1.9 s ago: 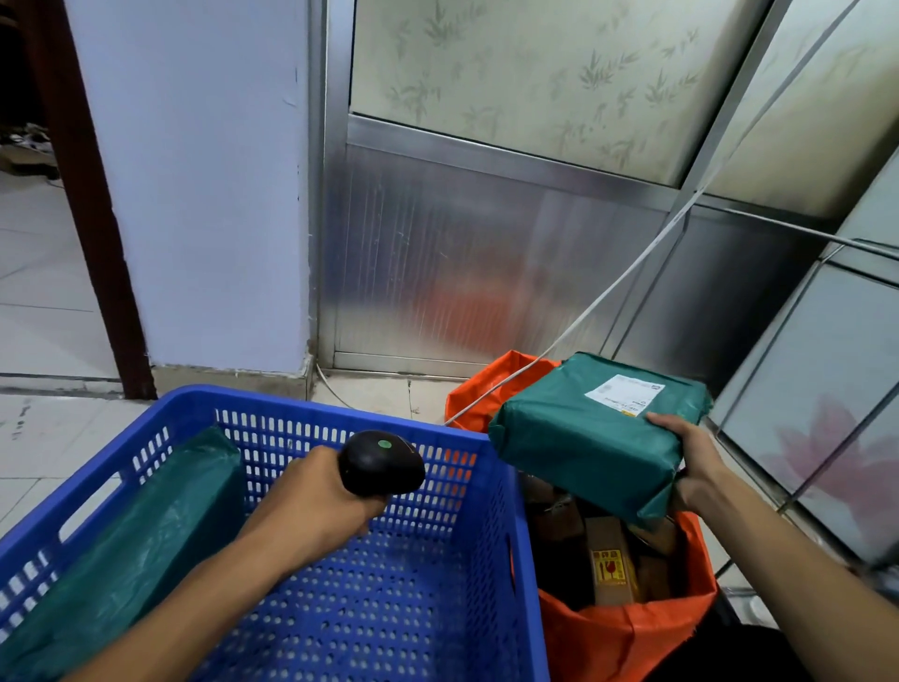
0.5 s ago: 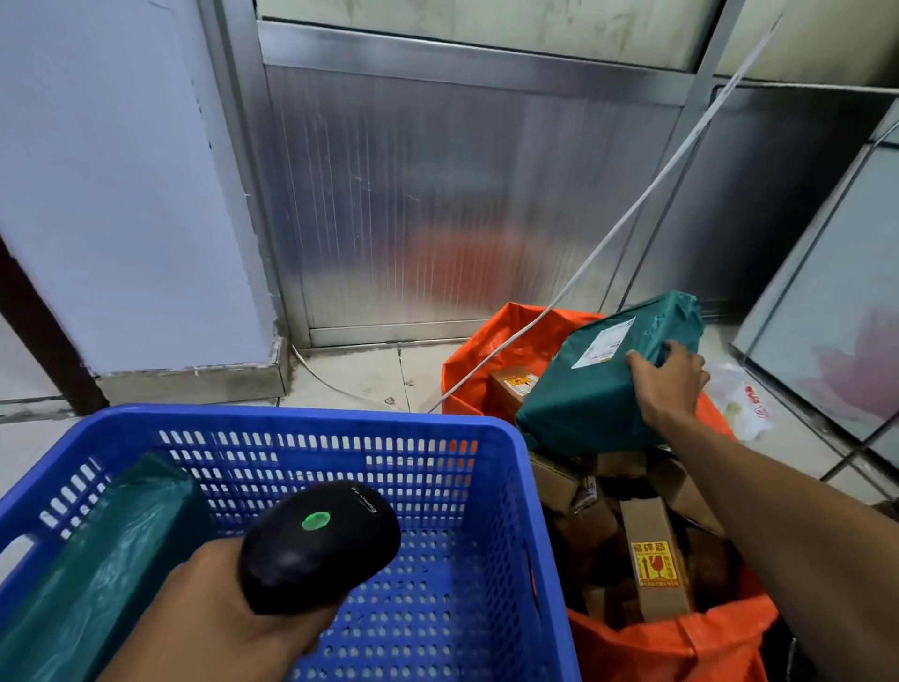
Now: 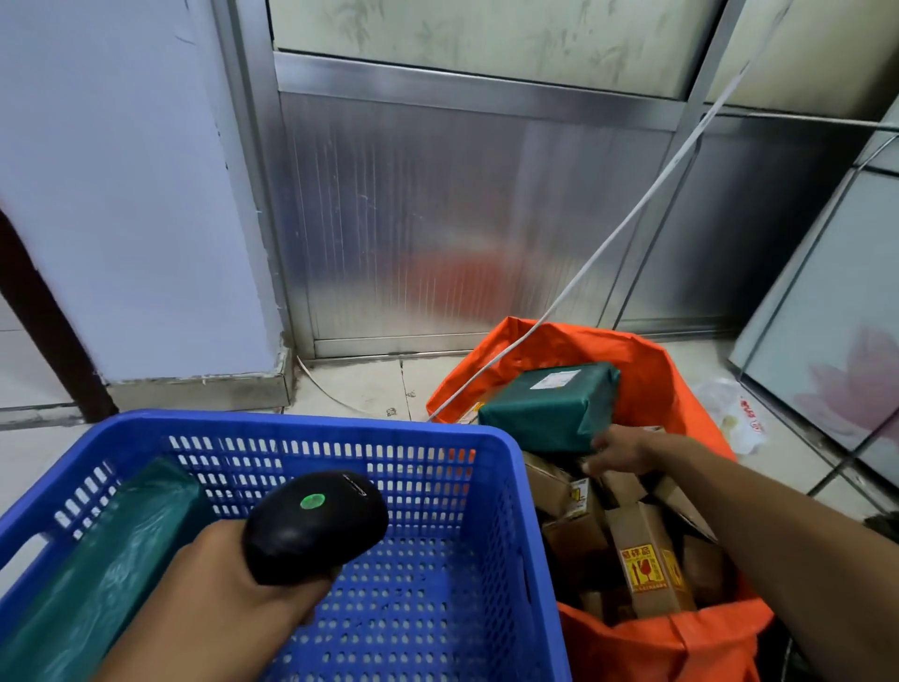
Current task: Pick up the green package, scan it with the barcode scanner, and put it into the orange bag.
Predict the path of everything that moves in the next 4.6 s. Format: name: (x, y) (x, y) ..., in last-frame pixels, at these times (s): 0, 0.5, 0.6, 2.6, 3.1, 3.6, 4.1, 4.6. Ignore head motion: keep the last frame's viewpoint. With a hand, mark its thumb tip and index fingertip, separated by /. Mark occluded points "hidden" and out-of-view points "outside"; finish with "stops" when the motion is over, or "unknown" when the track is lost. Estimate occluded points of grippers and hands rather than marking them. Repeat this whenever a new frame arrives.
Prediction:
large green package: (105, 577) (105, 577) (105, 577) hidden hidden (284, 598) (275, 567) (361, 491)
black barcode scanner: (315, 527) (211, 480) (182, 471) (107, 449) (85, 440) (72, 423) (110, 434) (172, 441)
left hand: (336, 577)/(321, 608) (235, 527)/(221, 556) (208, 514)/(192, 552) (108, 494)/(127, 498) (88, 487)/(135, 487) (95, 468)/(117, 476) (130, 478)/(138, 489) (184, 489)/(190, 498)
right hand: (584, 468)/(599, 465) (503, 414)/(512, 423) (481, 416)/(488, 428) unknown

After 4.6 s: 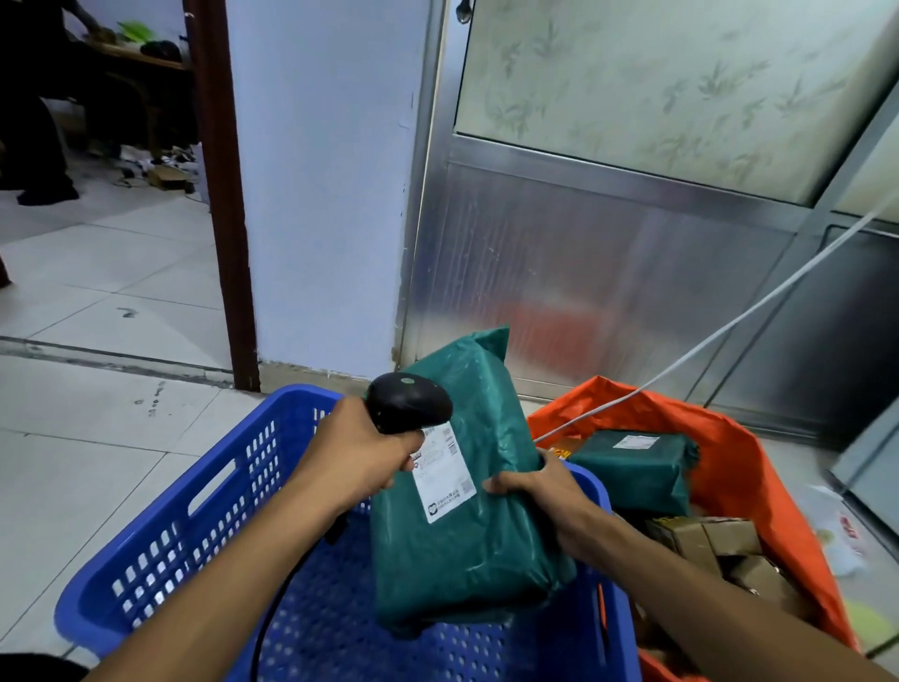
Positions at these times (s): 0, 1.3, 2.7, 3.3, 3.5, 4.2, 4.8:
large green package: (464, 492) (588, 510) (587, 527) (579, 528) (579, 528) (615, 543) (712, 530)
black barcode scanner: (407, 404) (489, 472) (486, 475) (483, 475) (482, 475) (476, 476) (486, 478)
left hand: (409, 437)/(412, 444) (485, 502)/(466, 519) (474, 510)/(462, 524) (476, 509)/(463, 520) (473, 509)/(461, 519) (471, 509)/(458, 529) (483, 511)/(471, 524)
right hand: (485, 495)/(502, 456) (593, 506)/(596, 464) (590, 514)/(597, 473) (587, 517)/(595, 472) (587, 519)/(593, 475) (634, 498)/(614, 499) (762, 488)/(730, 490)

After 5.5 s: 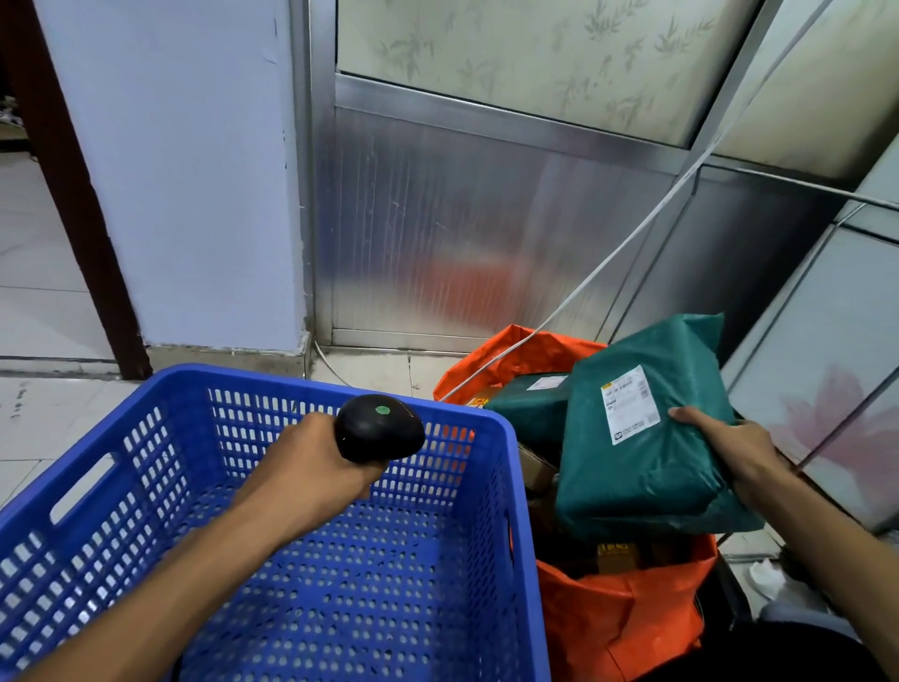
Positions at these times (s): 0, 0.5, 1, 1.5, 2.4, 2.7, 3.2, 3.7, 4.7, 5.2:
large green package: (649, 429) (603, 397) (595, 433) (567, 444) stops
black barcode scanner: (378, 429) (380, 429) (377, 429) (356, 421) (304, 416) (270, 427) (212, 474) (38, 518) outside outside
blue plastic crate: (281, 555) (281, 555) (281, 555) (281, 555) (309, 553) (308, 524) (309, 508) (282, 510) stops
left hand: (379, 461)/(362, 477) (379, 460)/(365, 474) (373, 465)/(359, 484) (354, 453)/(343, 473) (298, 450)/(294, 467) (269, 465)/(259, 475) (198, 510)/(187, 516) (50, 555)/(56, 561) outside unknown
right hand: (670, 415)/(685, 425) (633, 384)/(648, 403) (632, 432)/(643, 441) (493, 456)/(491, 436) outside/(278, 667) (265, 617)/(288, 594) (285, 598)/(306, 569) (320, 550)/(313, 507) (347, 544)/(326, 501) (378, 552)/(373, 509)

